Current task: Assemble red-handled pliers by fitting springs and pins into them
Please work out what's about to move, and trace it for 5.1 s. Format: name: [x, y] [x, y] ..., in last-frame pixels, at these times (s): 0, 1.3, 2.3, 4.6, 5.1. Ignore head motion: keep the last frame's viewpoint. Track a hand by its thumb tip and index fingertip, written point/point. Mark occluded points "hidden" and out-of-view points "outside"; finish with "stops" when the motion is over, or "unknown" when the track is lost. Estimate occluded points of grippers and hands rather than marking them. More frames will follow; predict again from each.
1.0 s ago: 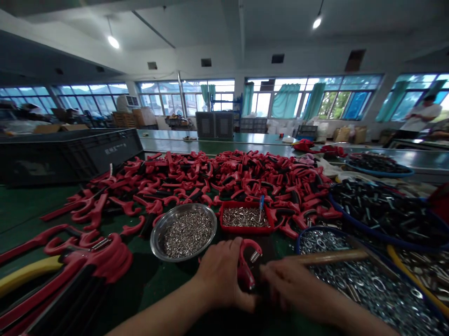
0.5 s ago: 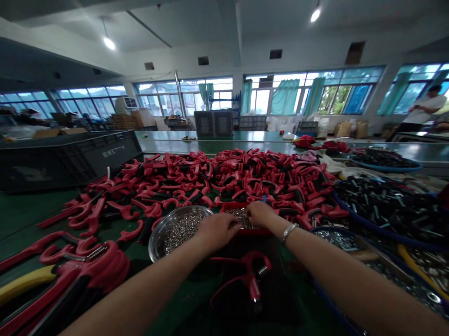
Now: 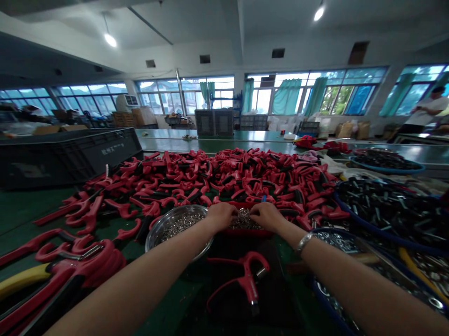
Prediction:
red-handled pliers with spring: [247, 276] [252, 277] [248, 278] [248, 273] [257, 289]
wooden-handled hammer: [363, 259] [363, 259] [363, 259] hidden [369, 280]
left hand: [237, 217]/[236, 214] [247, 266]/[256, 261] [257, 324]/[252, 273] [235, 299]/[249, 274] [253, 283]/[260, 286]
right hand: [247, 215]/[250, 215] [280, 262]/[266, 263] [286, 280]/[266, 267] unknown

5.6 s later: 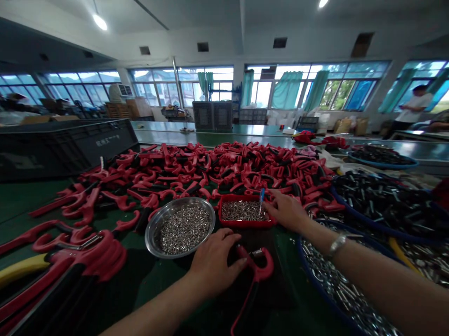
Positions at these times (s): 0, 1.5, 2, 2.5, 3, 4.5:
red-handled pliers with spring: [255, 271] [239, 275] [249, 270] stops
small blue-handled screwdriver: [262, 198] [253, 251] [279, 250] [278, 245] [287, 248] [274, 217]
left hand: [243, 261]/[241, 239] [248, 253]/[252, 236] [240, 269]/[236, 239] [233, 254]/[238, 240] [230, 251]/[238, 240] [243, 268]/[240, 239]
right hand: [263, 206]/[265, 197] [249, 271]/[245, 252] [266, 254]/[266, 250] [262, 250]/[265, 249] [270, 251]/[275, 248] [267, 227]/[260, 221]

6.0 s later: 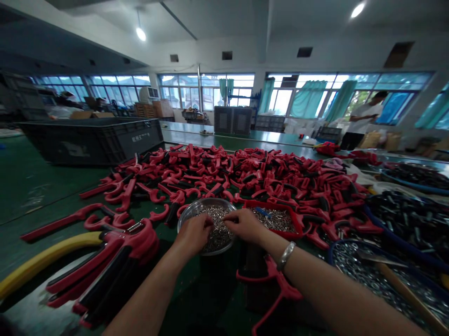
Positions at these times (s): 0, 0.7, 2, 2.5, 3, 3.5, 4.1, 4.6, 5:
left hand: [210, 226]/[213, 224] [230, 226]/[229, 225] [232, 227]/[229, 230] [218, 226]/[221, 225] [220, 225]/[220, 223] [253, 259]/[259, 259] [252, 266]/[257, 264] [265, 261]/[270, 262] [288, 269]/[280, 254]
right hand: [222, 222]/[223, 224] [231, 225]/[221, 219] [235, 230]/[230, 228] [300, 262]/[297, 264] [302, 266]/[300, 268] [303, 268]/[301, 270] [312, 275]/[302, 267] [316, 286]/[297, 265] [283, 268]/[276, 270]

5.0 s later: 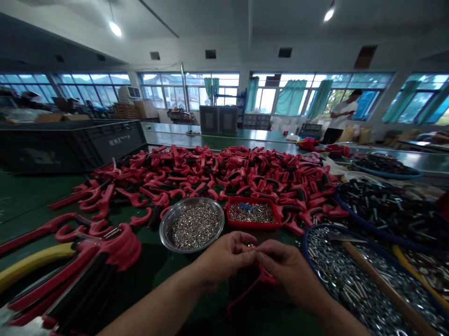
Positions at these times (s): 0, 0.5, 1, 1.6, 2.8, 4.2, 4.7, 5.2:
red-handled pliers with spring: [263, 276] [263, 276] [263, 276] [263, 276] [255, 267] [254, 272] [255, 277] [225, 266]
left hand: [260, 254]/[256, 243] [234, 242]/[234, 228] [206, 222]/[208, 210] [206, 226]/[216, 214] [221, 256]/[237, 253] [218, 221]/[241, 224] [242, 234]/[256, 224] [265, 254]/[266, 229]
right hand: [256, 254]/[250, 257] [264, 259]/[261, 262] [264, 263]/[260, 263] [273, 270]/[256, 263] [269, 267]/[256, 267] [262, 263]/[252, 252] [260, 260]/[251, 261] [260, 258]/[253, 252]

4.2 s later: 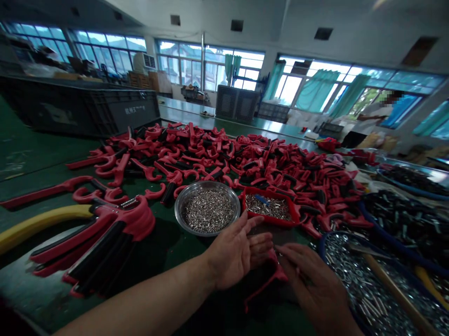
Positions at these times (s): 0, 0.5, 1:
red-handled pliers with spring: [276, 271] [277, 277] [242, 258]
left hand: [244, 212]/[265, 218] [276, 231]/[283, 222] [306, 260]/[298, 230]

